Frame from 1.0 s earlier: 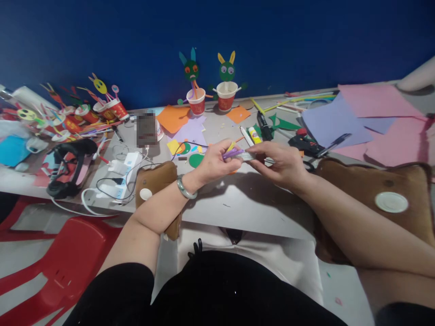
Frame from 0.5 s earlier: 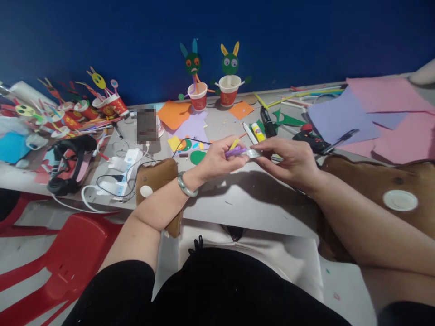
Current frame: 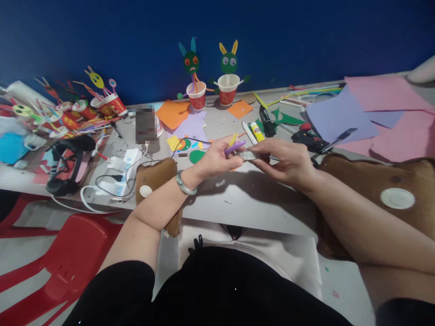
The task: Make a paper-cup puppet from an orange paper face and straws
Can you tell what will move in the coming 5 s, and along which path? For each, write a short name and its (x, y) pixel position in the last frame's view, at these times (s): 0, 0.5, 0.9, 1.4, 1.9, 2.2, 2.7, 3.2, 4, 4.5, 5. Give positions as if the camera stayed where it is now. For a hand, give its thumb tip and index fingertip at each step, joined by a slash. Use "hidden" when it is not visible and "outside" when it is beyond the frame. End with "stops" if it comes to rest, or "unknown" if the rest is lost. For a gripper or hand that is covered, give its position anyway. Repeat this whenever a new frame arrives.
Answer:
roll of clear tape: (249, 155) (251, 155) (250, 157) (248, 155) (257, 146) (253, 145) (252, 148) (250, 148) (252, 151) (252, 151) (250, 156)
left hand: (244, 162)/(238, 154) (240, 162)/(239, 155) (245, 163)/(240, 157) (241, 159)/(240, 155) (239, 151)/(234, 151) (243, 145)/(232, 149) (243, 148)/(236, 153) (237, 149)/(237, 153) (236, 154)/(233, 154) (236, 149)/(234, 151) (244, 157)/(233, 159)
right hand: (248, 159)/(242, 156) (252, 159)/(243, 155) (250, 161)/(243, 158) (252, 159)/(244, 155) (254, 147)/(251, 143) (252, 149)/(249, 144) (250, 150)/(246, 147) (250, 150)/(246, 146) (248, 152)/(246, 148) (247, 154)/(245, 150) (248, 160)/(250, 154)

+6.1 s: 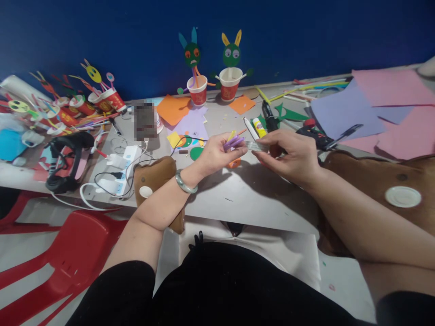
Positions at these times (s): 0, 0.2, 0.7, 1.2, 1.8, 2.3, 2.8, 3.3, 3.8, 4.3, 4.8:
bunch of purple and yellow straws: (232, 142) (234, 143) (240, 150) (232, 141) (243, 156) (233, 141) (241, 154) (226, 137) (232, 142) (218, 141) (228, 145)
roll of clear tape: (256, 146) (256, 148) (257, 150) (254, 147) (254, 150) (251, 147) (254, 150) (254, 145) (253, 151) (260, 135) (261, 147)
left hand: (250, 148)/(240, 149) (245, 148)/(236, 152) (231, 157)/(238, 151) (227, 148)/(233, 146) (238, 154)/(238, 153) (238, 148)/(231, 152) (235, 156)/(238, 155) (234, 139)/(230, 146) (246, 144)/(232, 151) (235, 126)/(234, 142) (253, 137)/(246, 151)
right hand: (251, 151)/(254, 147) (251, 151)/(253, 148) (248, 153)/(250, 149) (249, 153)/(252, 149) (252, 153)/(248, 149) (249, 153)/(250, 149) (247, 155)/(247, 151) (252, 152)/(257, 146) (250, 154)/(252, 150) (259, 144)/(269, 137) (254, 148)/(254, 143)

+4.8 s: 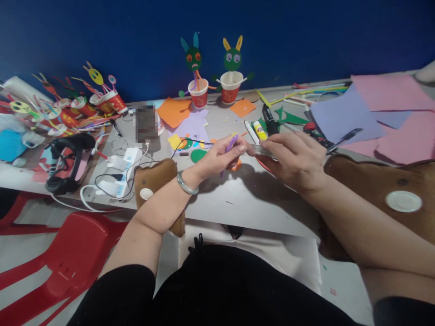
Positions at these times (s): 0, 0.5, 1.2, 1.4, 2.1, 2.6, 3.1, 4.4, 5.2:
bunch of purple and yellow straws: (228, 148) (217, 145) (227, 149) (227, 148) (238, 151) (243, 154) (244, 155) (233, 158) (232, 156)
roll of clear tape: (262, 150) (267, 141) (248, 177) (244, 175) (254, 159) (256, 167) (255, 164) (241, 169) (241, 167)
left hand: (254, 141)/(247, 154) (237, 128)/(233, 139) (257, 137)/(244, 154) (252, 134)/(244, 149) (273, 162)/(248, 156) (274, 159)/(245, 155) (270, 161)/(260, 148) (251, 158)/(254, 159) (252, 152)/(252, 159)
right hand: (255, 151)/(255, 146) (253, 151)/(269, 143) (241, 171)/(241, 168) (240, 163)/(249, 167) (254, 145)/(263, 153) (256, 140)/(266, 147) (260, 131)/(271, 140) (258, 139)/(272, 137) (271, 136)/(275, 130)

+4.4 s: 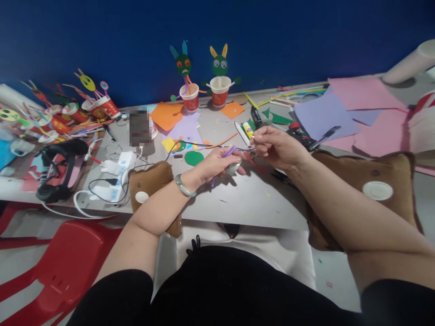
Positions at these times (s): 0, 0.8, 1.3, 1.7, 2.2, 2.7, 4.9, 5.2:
bunch of purple and yellow straws: (225, 158) (223, 156) (217, 151) (218, 151) (224, 152) (230, 157) (222, 151) (226, 149)
roll of clear tape: (233, 168) (233, 166) (229, 156) (230, 156) (235, 161) (241, 163) (232, 158) (236, 157)
dark purple craft cutter: (284, 178) (284, 178) (284, 178) (284, 178) (284, 178) (284, 178) hidden (261, 161)
left hand: (242, 157)/(244, 158) (242, 151)/(242, 157) (233, 141)/(239, 144) (235, 145)/(239, 143) (243, 151)/(245, 151) (252, 161)/(250, 154) (240, 151)/(241, 151) (240, 155)/(247, 147)
right hand: (247, 139)/(259, 137) (259, 136)/(262, 129) (264, 132)/(267, 120) (254, 134)/(260, 128) (238, 142)/(238, 143) (243, 135)/(254, 139) unknown

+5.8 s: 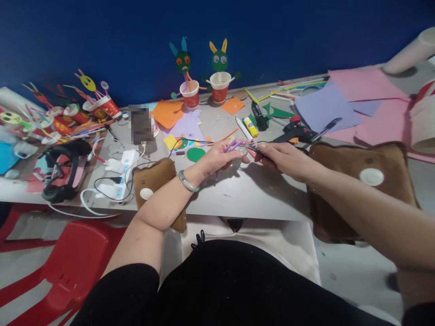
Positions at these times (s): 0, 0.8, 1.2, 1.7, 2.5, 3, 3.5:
bunch of purple and yellow straws: (231, 146) (230, 147) (228, 147) (216, 138) stops
roll of clear tape: (242, 153) (237, 159) (236, 157) (226, 146) stops
dark purple craft cutter: (260, 154) (258, 146) (275, 124) (268, 162) (268, 167) stops
left hand: (246, 152)/(254, 144) (246, 153)/(250, 150) (246, 150)/(249, 147) (230, 136)/(231, 131) stops
right hand: (249, 140)/(256, 161) (251, 132)/(257, 150) (255, 131)/(264, 134) (271, 162)/(268, 167) (248, 160)/(255, 165) (258, 144)/(260, 149) (274, 138)/(271, 138)

